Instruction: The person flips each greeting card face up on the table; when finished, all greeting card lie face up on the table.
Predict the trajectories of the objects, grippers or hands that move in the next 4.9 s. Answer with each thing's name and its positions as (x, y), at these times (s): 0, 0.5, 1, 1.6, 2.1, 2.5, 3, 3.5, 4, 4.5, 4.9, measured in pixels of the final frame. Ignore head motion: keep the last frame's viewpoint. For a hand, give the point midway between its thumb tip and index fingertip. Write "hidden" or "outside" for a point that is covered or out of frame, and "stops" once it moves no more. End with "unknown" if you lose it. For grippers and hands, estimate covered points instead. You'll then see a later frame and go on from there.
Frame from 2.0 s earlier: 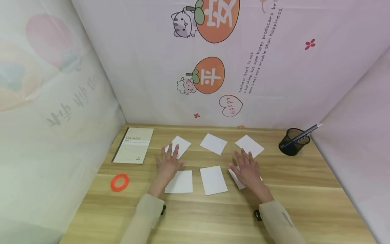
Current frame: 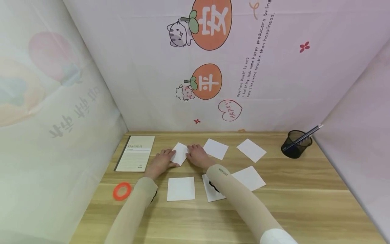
left hand: (181, 158) (181, 159) (181, 162) (179, 159) (176, 153) (175, 152) (177, 150) (176, 151) (177, 151) (177, 151) (174, 148)

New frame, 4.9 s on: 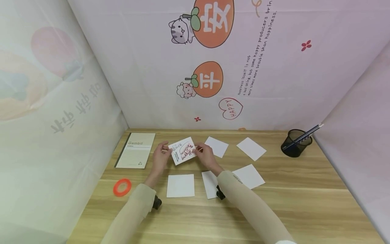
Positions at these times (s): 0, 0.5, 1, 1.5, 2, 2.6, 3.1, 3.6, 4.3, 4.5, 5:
white Happy Birthday greeting card: (183, 150) (184, 154) (181, 160) (182, 158) (179, 149) stops
left hand: (174, 146) (176, 150) (181, 145) (180, 145) (172, 140) (175, 149) (176, 151) (176, 154) (177, 154) (177, 153) (186, 148)
right hand: (197, 147) (197, 149) (192, 150) (193, 148) (192, 152) (199, 146) (195, 144) (191, 148) (190, 148) (191, 147) (211, 134)

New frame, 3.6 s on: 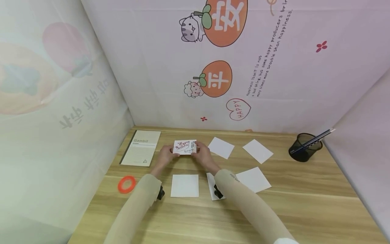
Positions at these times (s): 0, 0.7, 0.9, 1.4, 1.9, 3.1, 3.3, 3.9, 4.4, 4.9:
left hand: (182, 153) (182, 153) (182, 153) (191, 148) (217, 153) (220, 157) stops
right hand: (197, 148) (196, 148) (197, 147) (217, 135) (231, 141) (230, 145) (231, 145) (231, 144) (230, 143) (228, 141)

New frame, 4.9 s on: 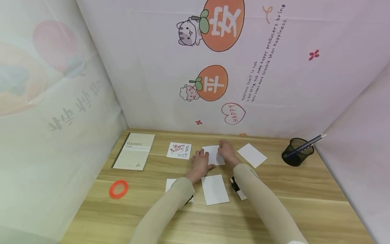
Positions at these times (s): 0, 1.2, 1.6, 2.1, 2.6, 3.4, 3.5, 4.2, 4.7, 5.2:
white greeting card with red Chinese characters: (213, 155) (216, 155) (216, 154) (216, 147) (212, 147) (209, 149) (208, 150) (210, 143) (213, 146) (213, 155)
left hand: (216, 161) (210, 161) (211, 156) (207, 149) (206, 147) (202, 144) (200, 144) (206, 147) stops
right hand: (223, 144) (228, 150) (229, 151) (230, 145) (229, 145) (226, 151) (226, 152) (223, 153) (224, 155) (228, 153)

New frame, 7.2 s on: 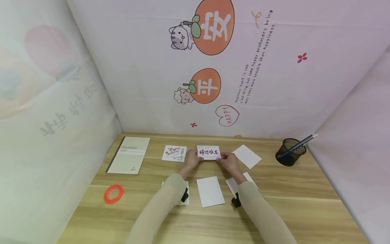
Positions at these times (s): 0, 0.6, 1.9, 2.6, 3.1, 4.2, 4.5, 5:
left hand: (206, 159) (206, 158) (239, 162) (247, 167) (246, 166) stops
right hand: (223, 157) (223, 159) (259, 155) stops

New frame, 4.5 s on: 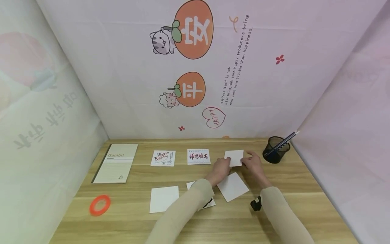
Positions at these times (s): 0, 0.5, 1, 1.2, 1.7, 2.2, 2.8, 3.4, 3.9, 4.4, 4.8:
left hand: (233, 166) (232, 166) (229, 162) (226, 161) (223, 159) (222, 155) (221, 156) (223, 154) (222, 154) (223, 156) (225, 163)

